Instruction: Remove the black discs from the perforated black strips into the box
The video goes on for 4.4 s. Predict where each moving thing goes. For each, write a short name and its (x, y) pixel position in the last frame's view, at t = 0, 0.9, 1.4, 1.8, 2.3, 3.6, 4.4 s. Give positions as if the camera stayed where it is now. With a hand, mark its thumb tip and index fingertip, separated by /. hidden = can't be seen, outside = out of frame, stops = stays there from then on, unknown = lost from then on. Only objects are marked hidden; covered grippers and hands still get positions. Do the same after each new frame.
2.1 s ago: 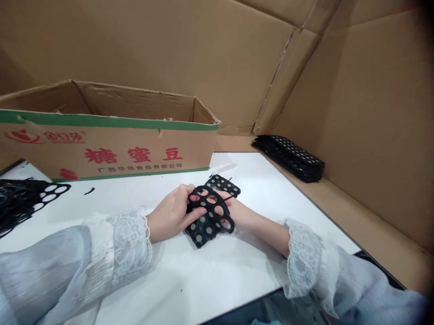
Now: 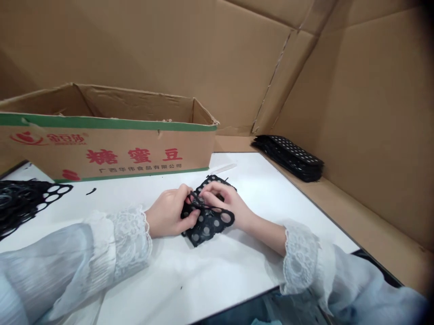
perforated black strip: (207, 212) (200, 210) (203, 209) (201, 218) (202, 205) (199, 198) (198, 207)
right hand: (205, 193)/(203, 198) (200, 207)/(205, 206) (204, 205)/(201, 210) (198, 213)/(203, 206) (225, 179)/(231, 184) (208, 201)/(209, 206) (204, 215)/(207, 210)

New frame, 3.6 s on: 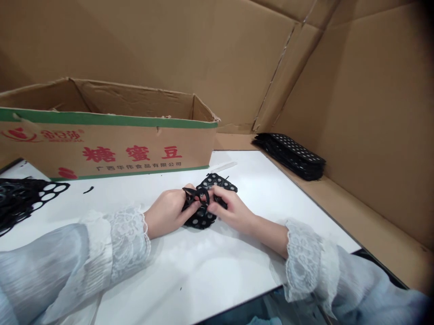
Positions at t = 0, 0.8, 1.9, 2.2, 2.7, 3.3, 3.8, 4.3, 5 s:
perforated black strip: (199, 197) (199, 206) (201, 200) (205, 206) (205, 209) (199, 212) (199, 197) (202, 206) (201, 201)
left hand: (197, 202)/(193, 207) (197, 210)/(191, 209) (193, 204)/(195, 200) (191, 212)/(195, 208) (190, 207)/(207, 200) (192, 202)/(192, 204) (196, 201)/(192, 201) (194, 204)/(190, 206) (198, 205)/(189, 208)
right hand: (209, 200)/(210, 205) (205, 214)/(208, 209) (218, 184)/(209, 184) (234, 168)/(230, 175) (207, 194)/(203, 203) (203, 205)/(199, 203) (208, 198)/(217, 201) (209, 198)/(212, 202) (221, 179)/(225, 188)

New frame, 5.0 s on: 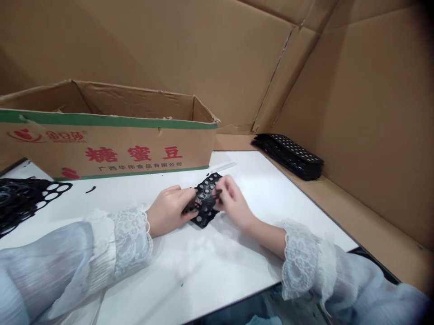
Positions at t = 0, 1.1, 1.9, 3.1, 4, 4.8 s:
perforated black strip: (201, 200) (204, 210) (209, 204) (210, 206) (212, 221) (209, 221)
left hand: (198, 204)/(190, 207) (194, 207)/(196, 207) (197, 207)/(196, 206) (201, 207)/(196, 207) (194, 219)/(205, 212) (186, 207)/(199, 202)
right hand: (221, 179)/(224, 188) (206, 204)/(206, 211) (216, 187)/(220, 194) (223, 181)/(224, 193) (207, 188)/(204, 195) (203, 196)/(202, 203)

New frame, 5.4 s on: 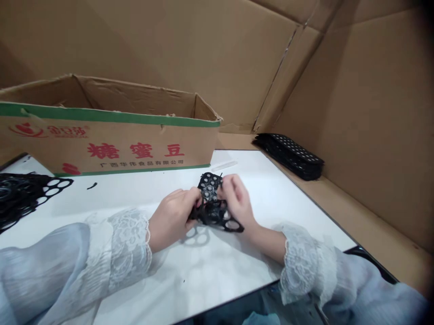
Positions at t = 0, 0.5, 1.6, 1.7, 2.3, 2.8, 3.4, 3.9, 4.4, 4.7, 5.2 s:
perforated black strip: (214, 214) (207, 236) (193, 220) (193, 217) (203, 220) (198, 226) (203, 218) (207, 192) (205, 203) (203, 207) (203, 200)
left hand: (191, 211)/(197, 210) (190, 217)/(199, 211) (192, 207)/(203, 198) (194, 207)/(204, 196) (185, 206)/(198, 202) (188, 212)/(200, 203) (182, 209)/(205, 206) (197, 197)/(200, 193) (200, 203)/(198, 195) (197, 203)/(193, 204) (196, 201)/(194, 198)
right hand: (227, 179)/(226, 188) (204, 194)/(205, 205) (201, 204)/(202, 204) (203, 201)/(203, 204) (203, 200)/(198, 203) (203, 203)/(205, 203) (216, 183)/(211, 183) (206, 200)/(207, 206) (205, 198)/(204, 203) (203, 201)/(198, 208) (210, 189)/(212, 192)

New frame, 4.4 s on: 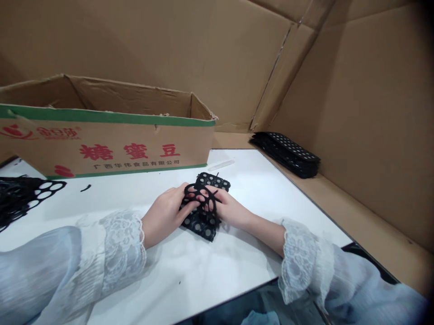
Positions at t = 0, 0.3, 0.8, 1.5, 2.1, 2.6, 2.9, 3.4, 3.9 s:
perforated black strip: (202, 202) (201, 207) (200, 199) (202, 203) (205, 189) (216, 215) (214, 218) (205, 208) (214, 223)
left hand: (198, 202)/(195, 194) (195, 202)/(190, 204) (193, 200)/(191, 198) (198, 205)/(198, 203) (192, 194)/(192, 193) (192, 207)/(207, 211) (193, 206)/(207, 206) (194, 200)/(190, 196) (194, 206)/(195, 205)
right hand: (202, 197)/(201, 203) (200, 200)/(195, 207) (207, 188)/(209, 191) (208, 185)/(207, 194) (214, 178)/(215, 193) (218, 171)/(218, 186) (203, 192)/(209, 205) (199, 197)/(202, 207) (200, 202)/(197, 208)

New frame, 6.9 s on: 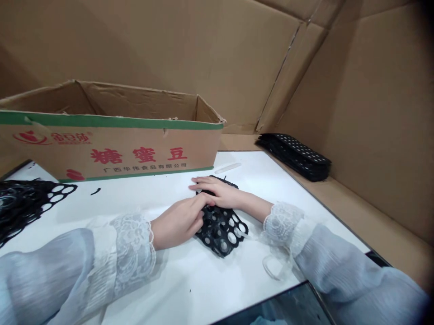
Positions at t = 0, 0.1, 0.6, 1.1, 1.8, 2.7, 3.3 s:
perforated black strip: (222, 226) (223, 225) (224, 227) (223, 226) (210, 207) (206, 209) (221, 190)
left hand: (200, 215)/(214, 206) (199, 215)/(214, 207) (200, 216)/(214, 208) (201, 216)/(211, 213) (197, 202)/(207, 198) (195, 193)/(198, 193) (199, 187)/(193, 198)
right hand: (201, 199)/(191, 188) (201, 198)/(193, 188) (203, 191)/(197, 195) (222, 80)/(211, 82) (205, 183)/(199, 191) (198, 195)/(205, 197) (220, 166)/(223, 175)

